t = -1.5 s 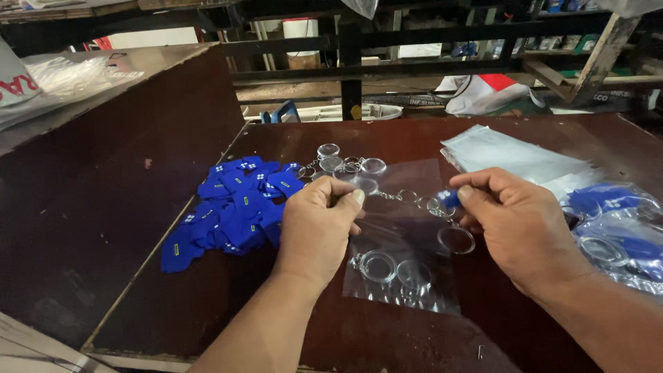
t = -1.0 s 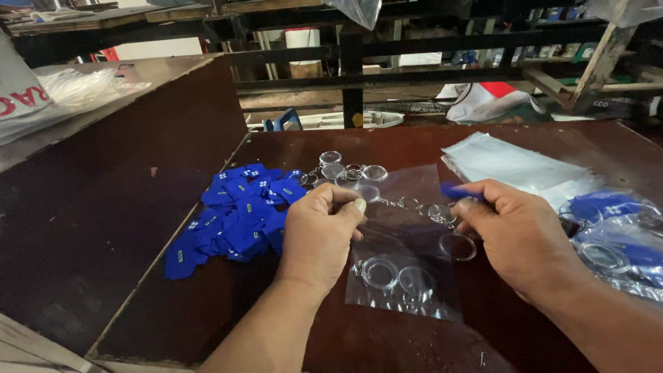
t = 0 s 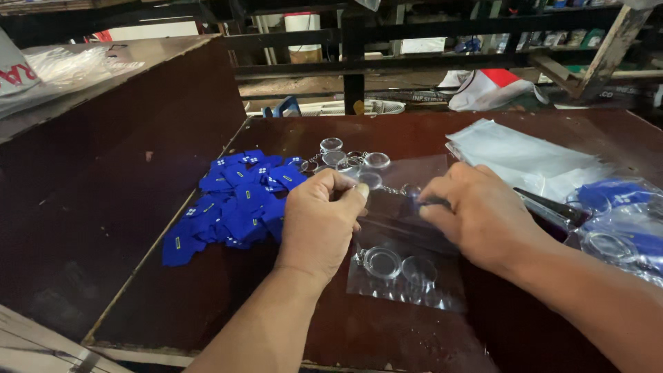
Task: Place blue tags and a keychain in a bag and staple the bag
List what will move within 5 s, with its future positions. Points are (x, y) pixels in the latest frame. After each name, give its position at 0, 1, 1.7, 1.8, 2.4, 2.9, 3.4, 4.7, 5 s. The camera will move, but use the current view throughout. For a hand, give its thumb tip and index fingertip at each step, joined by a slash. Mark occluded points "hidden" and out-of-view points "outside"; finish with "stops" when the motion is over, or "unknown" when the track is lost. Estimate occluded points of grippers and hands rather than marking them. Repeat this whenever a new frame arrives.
clear plastic bag with keychain: (405, 232) (403, 233) (405, 233) (405, 232) (404, 232) (406, 232) (405, 235) (399, 224) (401, 215)
blue tag with four white dots: (413, 198) (426, 197) (432, 186) (440, 177) (453, 179) (453, 119) (413, 165) (418, 240) (445, 207)
left hand: (364, 188)/(363, 203) (364, 189)/(363, 200) (366, 189)/(365, 199) (365, 188)/(364, 199) (365, 188)/(367, 198) (369, 185)/(369, 199) (373, 189)/(376, 196) (356, 182)/(359, 188) (352, 181)/(355, 187)
right hand: (425, 210)/(423, 202) (441, 208)/(435, 200) (443, 194)/(442, 194) (454, 185)/(446, 180) (464, 176)/(460, 180) (464, 126)/(468, 124) (425, 169)/(432, 181) (433, 249)/(429, 237) (459, 218)/(459, 231)

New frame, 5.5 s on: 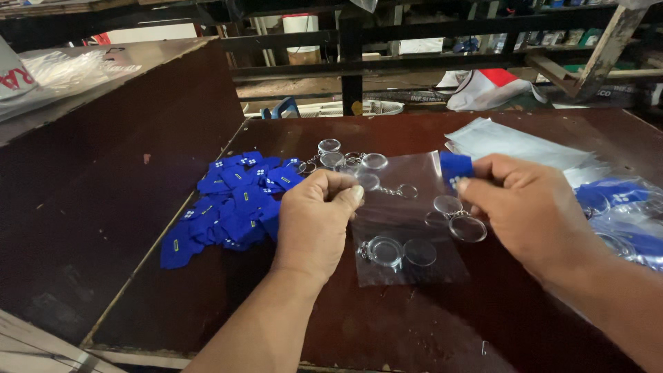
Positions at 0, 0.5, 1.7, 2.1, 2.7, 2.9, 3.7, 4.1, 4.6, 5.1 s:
blue tag with four white dots: (456, 169) (402, 149) (400, 183) (399, 192) (403, 255) (403, 255) (446, 161) (405, 139) (406, 156) (415, 153)
left hand: (359, 190)/(360, 191) (366, 191)/(367, 204) (365, 186)/(367, 199) (366, 187)/(369, 196) (356, 184)/(360, 193) (356, 184)/(357, 194) (361, 186)/(364, 187) (363, 183)/(362, 202) (367, 183)/(365, 202) (370, 189)/(369, 200)
right hand: (456, 187)/(446, 188) (413, 150)/(407, 165) (420, 175)/(403, 172) (407, 175)/(401, 175) (442, 188)/(433, 183) (416, 242)/(405, 224) (464, 166)/(455, 140) (423, 132)/(423, 136) (425, 145)/(423, 151) (435, 144)/(428, 146)

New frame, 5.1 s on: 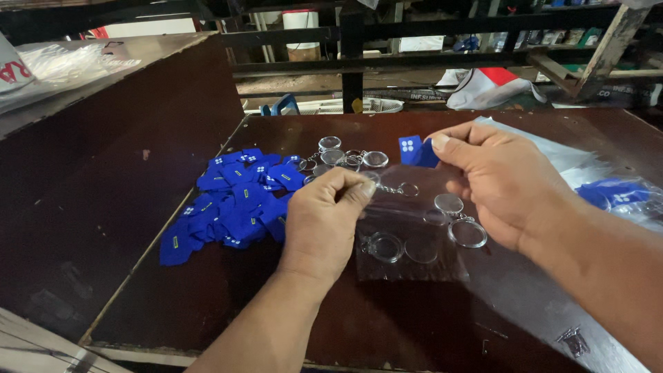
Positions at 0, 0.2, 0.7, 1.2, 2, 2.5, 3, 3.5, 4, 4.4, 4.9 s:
clear plastic bag with keychain: (410, 221) (410, 221) (410, 221) (410, 223) (409, 223) (410, 223) (409, 223) (405, 220) (396, 221) (409, 220) (406, 223)
blue tag with four white dots: (417, 151) (412, 160) (415, 174) (417, 170) (412, 177) (412, 179) (428, 181) (430, 253) (424, 245) (450, 214) (460, 213)
left hand: (371, 186)/(371, 197) (371, 185)/(372, 197) (368, 182)/(371, 194) (370, 182)/(371, 197) (370, 184)/(371, 196) (369, 185)/(369, 208) (369, 183)/(370, 201) (362, 179)/(366, 192) (356, 178)/(359, 185) (361, 183)/(364, 199) (363, 184)/(362, 201)
right hand: (437, 141)/(430, 144) (425, 149)/(424, 155) (429, 166)/(426, 171) (428, 159)/(431, 169) (428, 171)/(424, 177) (415, 161)/(407, 168) (429, 179)/(414, 142) (432, 169)/(426, 176) (436, 251)/(420, 236) (465, 216)/(461, 219) (471, 216)/(454, 201)

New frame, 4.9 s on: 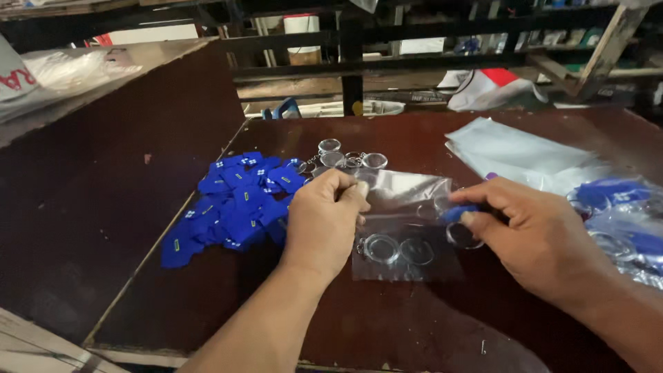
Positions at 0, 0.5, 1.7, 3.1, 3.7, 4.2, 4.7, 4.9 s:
clear plastic bag with keychain: (405, 225) (406, 225) (406, 227) (406, 228) (406, 227) (406, 224) (398, 203) (408, 198)
blue tag with four white dots: (458, 214) (463, 192) (413, 158) (397, 174) (397, 191) (394, 185) (385, 167) (382, 167)
left hand: (362, 187)/(361, 203) (365, 193)/(364, 197) (369, 193)/(369, 198) (372, 193)/(373, 195) (370, 192)/(373, 194) (365, 185)/(366, 196) (327, 163)/(333, 168) (325, 165)/(333, 175)
right hand: (470, 218)/(453, 203) (476, 207)/(466, 200) (423, 171)/(422, 186) (427, 175)/(418, 175) (421, 179)/(414, 182) (413, 180)/(402, 173) (427, 135)/(412, 148) (426, 134)/(426, 139)

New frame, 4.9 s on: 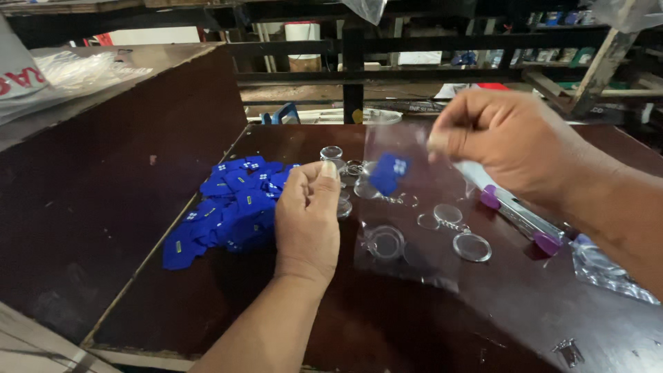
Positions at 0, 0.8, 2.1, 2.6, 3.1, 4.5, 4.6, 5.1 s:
clear plastic bag with keychain: (411, 205) (398, 197) (402, 234) (398, 230) (401, 216) (408, 218) stops
blue tag with four white dots: (387, 174) (382, 183) (381, 228) (388, 235) (395, 226) (403, 222) stops
left hand: (329, 170)/(336, 180) (375, 208)/(370, 212) (365, 199)/(361, 213) (360, 194)/(358, 195) (376, 191)/(369, 219) (225, 221)/(233, 211) (231, 217)/(233, 216) (195, 203)/(192, 188)
right hand: (431, 143)/(431, 148) (440, 177)/(421, 165) (424, 212)/(419, 205) (424, 218)/(418, 217) (425, 213)/(417, 214) (437, 206)/(427, 201) stops

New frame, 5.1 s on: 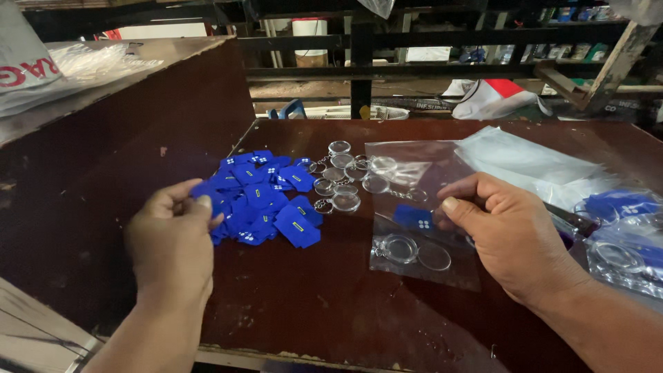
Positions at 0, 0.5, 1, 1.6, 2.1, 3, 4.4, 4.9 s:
blue tag with yellow mark: (298, 226) (298, 226) (298, 226) (298, 226) (298, 226) (258, 207) (250, 204) (302, 195)
left hand: (205, 196)/(202, 181) (195, 191)/(191, 186) (202, 194)/(203, 183) (234, 206)/(245, 193) (287, 216)/(289, 193) (272, 211)/(259, 207) (262, 196)/(265, 197) (291, 185)/(293, 183)

